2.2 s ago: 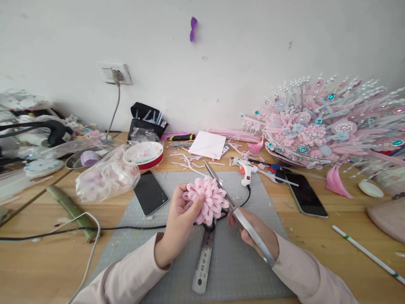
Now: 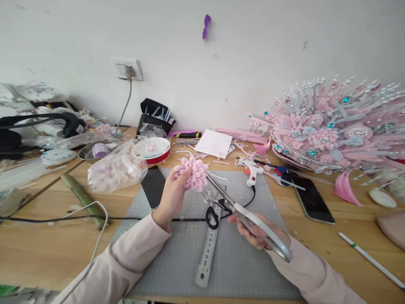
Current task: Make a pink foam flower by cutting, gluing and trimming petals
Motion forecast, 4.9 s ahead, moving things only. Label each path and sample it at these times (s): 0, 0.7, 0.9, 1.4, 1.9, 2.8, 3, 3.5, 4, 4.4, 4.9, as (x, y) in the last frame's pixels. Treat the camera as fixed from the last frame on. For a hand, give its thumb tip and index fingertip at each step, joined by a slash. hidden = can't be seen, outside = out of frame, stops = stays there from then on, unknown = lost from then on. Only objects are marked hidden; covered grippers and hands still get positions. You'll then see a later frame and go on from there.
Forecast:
pink layered flower: (192, 174) (196, 179) (196, 179) (196, 180) (196, 180) (193, 178) (192, 176) (194, 173) (215, 200) (227, 217) (226, 215)
large silver scissors: (237, 208) (237, 208) (237, 208) (237, 210) (237, 209) (238, 208) (240, 209) (245, 202) (250, 193) (264, 194) (259, 192)
left hand: (192, 168)/(192, 168) (197, 172)/(196, 172) (197, 172)/(196, 172) (197, 172)/(196, 172) (197, 172)/(195, 172) (194, 170)/(197, 171) (191, 169)/(194, 168) (192, 170)/(193, 168) (216, 191)/(216, 189) (230, 209)/(222, 207) (228, 208)/(221, 205)
right hand: (253, 231)/(230, 222) (250, 234)/(230, 223) (250, 235)/(229, 223) (246, 238)/(230, 223) (246, 241)/(230, 223) (250, 240)/(230, 222) (263, 236)/(232, 220) (262, 228)/(236, 215) (238, 221)/(241, 209) (242, 211)/(250, 205) (242, 213)/(249, 208)

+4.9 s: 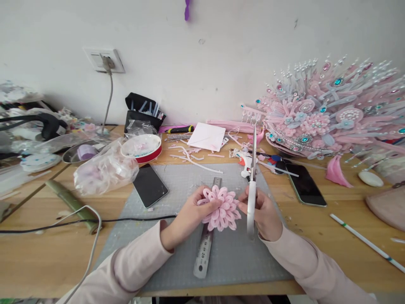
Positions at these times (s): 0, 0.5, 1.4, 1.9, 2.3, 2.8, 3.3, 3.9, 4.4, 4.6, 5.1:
pink layered flower: (220, 208) (219, 207) (210, 193) (205, 184) (197, 179) (197, 178) (189, 173) (184, 168) (185, 168) (186, 168) (188, 169)
large silver scissors: (252, 182) (249, 184) (275, 179) (257, 179) (251, 181) (238, 190) (235, 194) (234, 195) (230, 199) stops
left hand: (222, 201)/(216, 199) (221, 201)/(212, 201) (208, 186)/(206, 186) (206, 181)/(213, 174) (201, 177)/(202, 168) (192, 172)/(194, 170) (192, 172)/(185, 166) (189, 171)/(181, 162) (185, 169)/(181, 158) (188, 170)/(185, 160) (190, 172)/(186, 162)
right hand: (236, 205)/(244, 199) (234, 208)/(241, 200) (260, 187)/(259, 188) (257, 200)/(239, 187) (257, 208)/(234, 191) (257, 202)/(228, 204) (241, 206)/(227, 209) (244, 208)/(226, 211) (242, 217)/(225, 216) (246, 224)/(223, 216) (258, 226)/(226, 212)

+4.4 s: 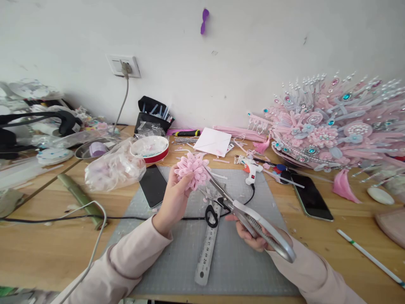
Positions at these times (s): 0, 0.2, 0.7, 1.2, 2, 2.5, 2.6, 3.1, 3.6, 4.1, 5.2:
pink layered flower: (192, 171) (194, 171) (196, 173) (198, 175) (196, 175) (195, 174) (195, 174) (188, 170) (193, 172) (212, 187) (217, 195)
left hand: (193, 172)/(189, 162) (196, 173)/(193, 163) (197, 175)/(194, 166) (202, 179)/(197, 169) (201, 176)/(197, 165) (201, 176)/(196, 169) (200, 176)/(196, 169) (192, 172)/(189, 168) (195, 172)/(193, 166) (209, 184)/(211, 179) (216, 190)/(216, 185)
right hand: (247, 225)/(229, 222) (252, 232)/(228, 222) (264, 235)/(231, 218) (257, 236)/(232, 217) (251, 239)/(229, 220) (251, 241)/(229, 218) (251, 241)/(229, 218) (265, 226)/(233, 217) (261, 236)/(229, 217) (257, 232)/(233, 213) (246, 238)/(226, 215)

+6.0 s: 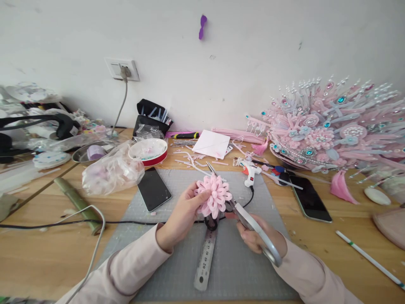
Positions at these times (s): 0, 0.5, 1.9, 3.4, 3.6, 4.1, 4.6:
pink layered flower: (213, 195) (207, 192) (204, 191) (201, 185) (203, 188) (197, 183) (189, 179)
large silver scissors: (238, 207) (240, 207) (238, 206) (246, 197) (247, 196) (242, 201) (234, 213)
left hand: (212, 190)/(213, 187) (206, 185)/(205, 181) (206, 185)/(205, 180) (207, 188)/(202, 178) (205, 190)/(200, 182) (202, 181)/(199, 177) (194, 173)/(191, 172)
right hand: (242, 236)/(225, 218) (258, 235)/(228, 217) (241, 231)/(228, 216) (264, 219)/(239, 214) (264, 217)/(241, 212) (259, 218)/(233, 214) (243, 241)/(226, 224)

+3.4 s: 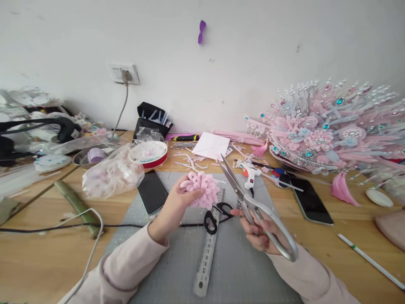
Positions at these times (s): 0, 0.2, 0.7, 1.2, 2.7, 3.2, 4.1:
pink layered flower: (201, 189) (202, 192) (196, 187) (188, 183) (194, 191) (195, 191) (189, 181)
large silver scissors: (246, 201) (247, 200) (242, 205) (235, 217) (235, 217) (235, 216) (237, 211)
left hand: (207, 192)/(201, 182) (205, 194)/(200, 185) (202, 185)/(199, 180) (194, 177)/(191, 176) (200, 183)/(201, 185) (201, 183)/(201, 185) (191, 174)/(190, 174)
right hand: (264, 224)/(239, 218) (264, 222)/(241, 217) (260, 222)/(233, 219) (243, 246)/(227, 229) (240, 244)/(226, 230) (243, 240)/(227, 228) (248, 233)/(231, 221)

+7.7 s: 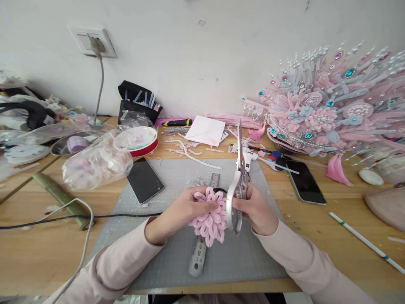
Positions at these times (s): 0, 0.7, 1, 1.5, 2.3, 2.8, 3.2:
pink layered flower: (210, 216) (214, 218) (208, 201) (194, 182) (189, 180) (189, 177) (189, 176)
large silver scissors: (239, 173) (242, 175) (248, 176) (240, 187) (229, 190) (231, 192) hidden
left hand: (221, 205)/(221, 202) (222, 207)/(221, 205) (213, 191)/(212, 190) (195, 171)/(198, 171) (188, 168)/(189, 169) stops
right hand: (226, 203)/(238, 193) (230, 197)/(233, 196) (237, 193)/(243, 199) (236, 193)/(224, 203) (237, 220)/(220, 203) (234, 221)/(220, 202) unknown

